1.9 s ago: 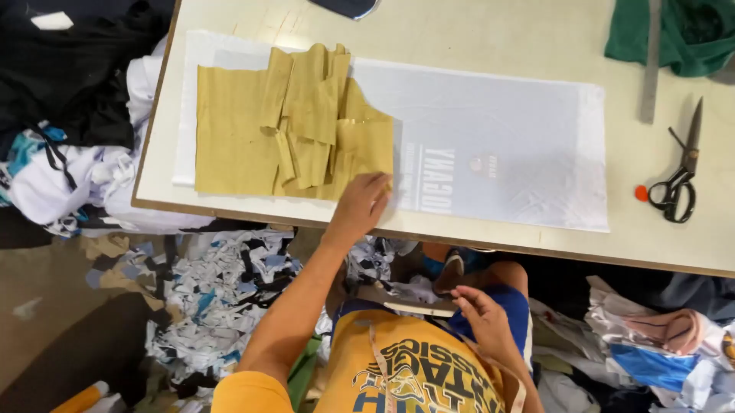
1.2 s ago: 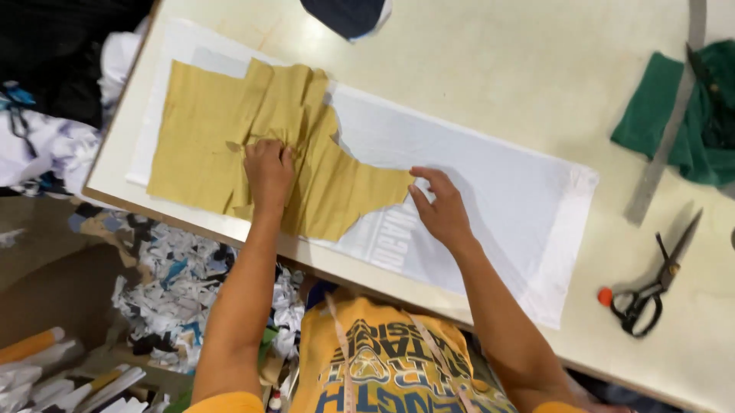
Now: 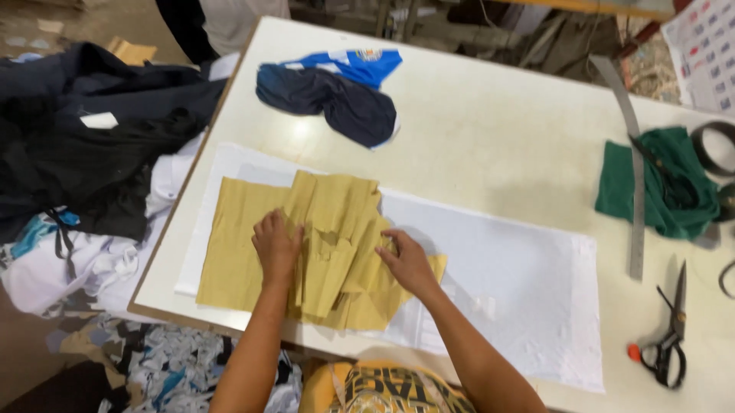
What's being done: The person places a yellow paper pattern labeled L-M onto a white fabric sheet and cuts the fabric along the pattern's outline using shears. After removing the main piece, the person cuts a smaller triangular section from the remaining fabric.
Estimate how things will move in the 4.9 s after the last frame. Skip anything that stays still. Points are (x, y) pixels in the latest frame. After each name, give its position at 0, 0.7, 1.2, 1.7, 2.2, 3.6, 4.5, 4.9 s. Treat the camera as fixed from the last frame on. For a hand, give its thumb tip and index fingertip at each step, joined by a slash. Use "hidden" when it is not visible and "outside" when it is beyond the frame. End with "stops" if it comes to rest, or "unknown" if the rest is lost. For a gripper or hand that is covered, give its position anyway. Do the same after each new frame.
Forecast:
yellow paper pattern labeled L-M: (310, 258) (310, 258) (310, 258) (310, 258) (398, 275) (398, 244) (364, 271) (388, 272)
bundle of folded yellow paper patterns: (331, 239) (346, 242) (207, 193) (414, 132) (443, 162) stops
left hand: (300, 225)/(279, 213) (338, 268)/(336, 239) (201, 220)/(189, 201) (426, 111)/(406, 87) (293, 244)/(289, 241) (316, 219)/(312, 218) (315, 246)/(318, 248) (315, 245)/(316, 247)
right hand: (378, 250)/(383, 234) (345, 247)/(349, 225) (375, 247)/(387, 228) (385, 250)/(387, 240) (482, 291)/(484, 276) (549, 338)/(537, 325) (575, 292)/(578, 282) (552, 315)/(548, 303)

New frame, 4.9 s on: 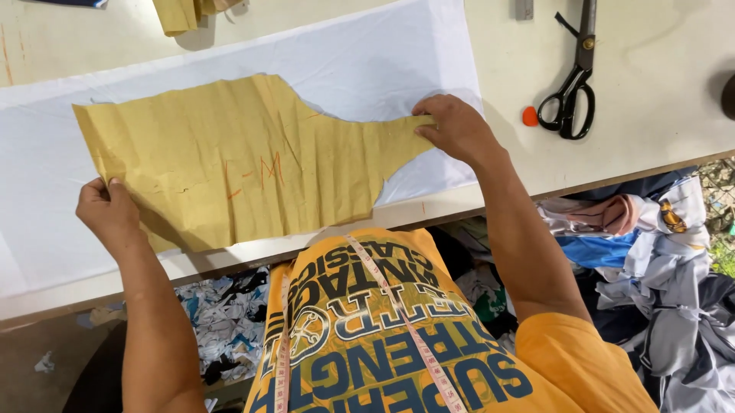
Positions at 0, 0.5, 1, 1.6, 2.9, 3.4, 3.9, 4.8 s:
yellow paper pattern labeled L-M: (241, 161) (196, 102) (232, 149) (239, 150) (249, 161) (247, 161) (258, 160) (250, 152)
left hand: (110, 182)/(115, 184) outside (92, 189)/(94, 194) (112, 195)/(111, 194) (114, 194)/(112, 199) (109, 197)/(107, 205) (112, 198)/(111, 201) (98, 183)/(96, 193)
right hand: (420, 130)/(416, 115) (459, 37)/(466, 32) (442, 91)/(441, 92) (433, 100)/(441, 93) (373, 159)/(391, 113) (378, 166)/(393, 119) stops

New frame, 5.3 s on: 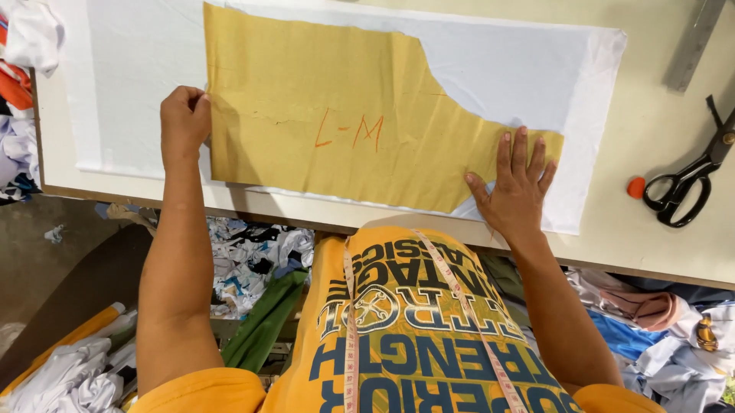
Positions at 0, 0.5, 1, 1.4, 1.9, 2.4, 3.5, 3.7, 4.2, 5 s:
left hand: (204, 97)/(203, 97) (203, 103)/(196, 105) (205, 109)/(198, 115) (360, 160)/(354, 122) (262, 141)/(233, 108) (202, 131)/(197, 128) (221, 136)/(210, 123) (216, 134)/(205, 118) (268, 144)/(255, 109) (361, 144)/(360, 113)

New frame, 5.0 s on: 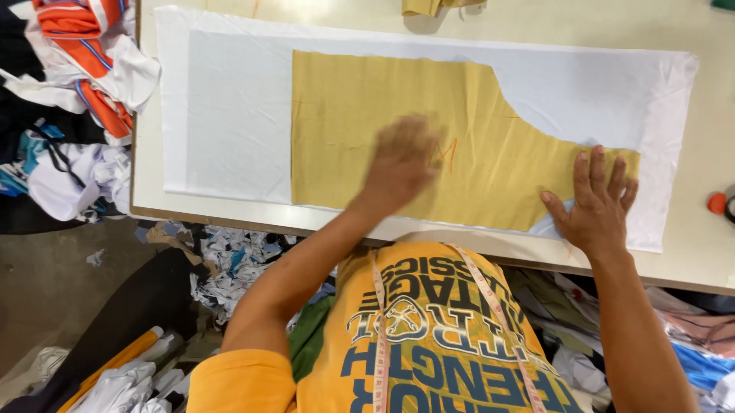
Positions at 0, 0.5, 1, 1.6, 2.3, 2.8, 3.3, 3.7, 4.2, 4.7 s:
left hand: (432, 162)/(436, 132) (500, 201)/(518, 177) (498, 202)/(519, 177) (495, 203)/(519, 179) (495, 203)/(517, 179) (492, 207)/(513, 180) (374, 168)/(374, 136) (287, 145)/(273, 127) (281, 145)/(276, 140) (277, 149)/(273, 148)
right hand: (546, 199)/(583, 153) (562, 190)/(599, 156) (626, 204)/(665, 185) (625, 204)/(663, 186) (630, 203)/(665, 185) (518, 184)/(553, 153) (524, 188)/(560, 154) stops

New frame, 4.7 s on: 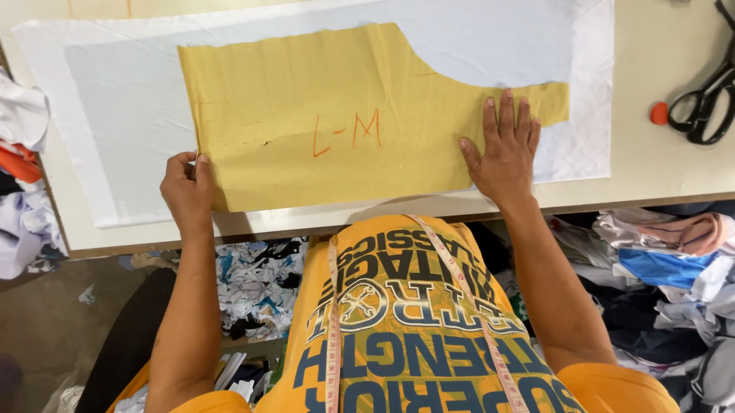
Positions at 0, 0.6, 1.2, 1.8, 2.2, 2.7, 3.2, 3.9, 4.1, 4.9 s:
black-handled tailor's shears: (721, 80) (721, 80) (721, 80) (721, 80) (721, 80) outside outside (712, 162) (659, 200) (458, 267)
left hand: (199, 159)/(196, 158) (194, 165)/(190, 162) (263, 161)/(242, 132) (434, 157)/(453, 126) (439, 158)/(456, 126) (442, 157)/(460, 126) (442, 156)/(460, 126) (444, 157)/(460, 123) (440, 157)/(459, 124) (456, 165)/(483, 143)
right hand: (460, 141)/(488, 99) (460, 142)/(487, 99) (460, 144)/(487, 103) (450, 143)/(478, 104) (561, 125)/(602, 99) (683, 105)/outside (698, 116)/outside (688, 189)/(672, 180) (622, 223)/(617, 215) (431, 309)/(420, 291)

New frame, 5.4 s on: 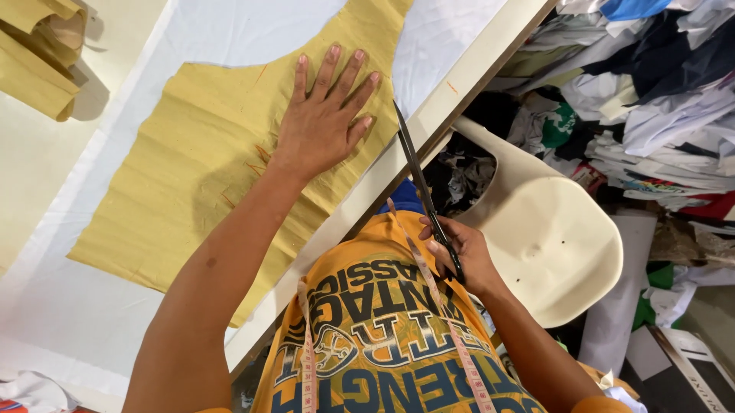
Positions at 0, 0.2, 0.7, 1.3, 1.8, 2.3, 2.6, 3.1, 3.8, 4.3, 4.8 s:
black-handled tailor's shears: (424, 193) (423, 192) (419, 196) (406, 181) (392, 167) (382, 148) (380, 141) (375, 133) (384, 110) (387, 101) (424, 96)
right hand: (427, 242)/(422, 223) (425, 244)/(421, 235) (415, 242)/(413, 234) (391, 222)/(392, 219) (371, 203)/(375, 209) (357, 180)/(362, 193) (353, 168)/(357, 185) (351, 147)/(355, 168) (366, 124)/(353, 140) (371, 112)/(358, 130) (421, 114)/(401, 133)

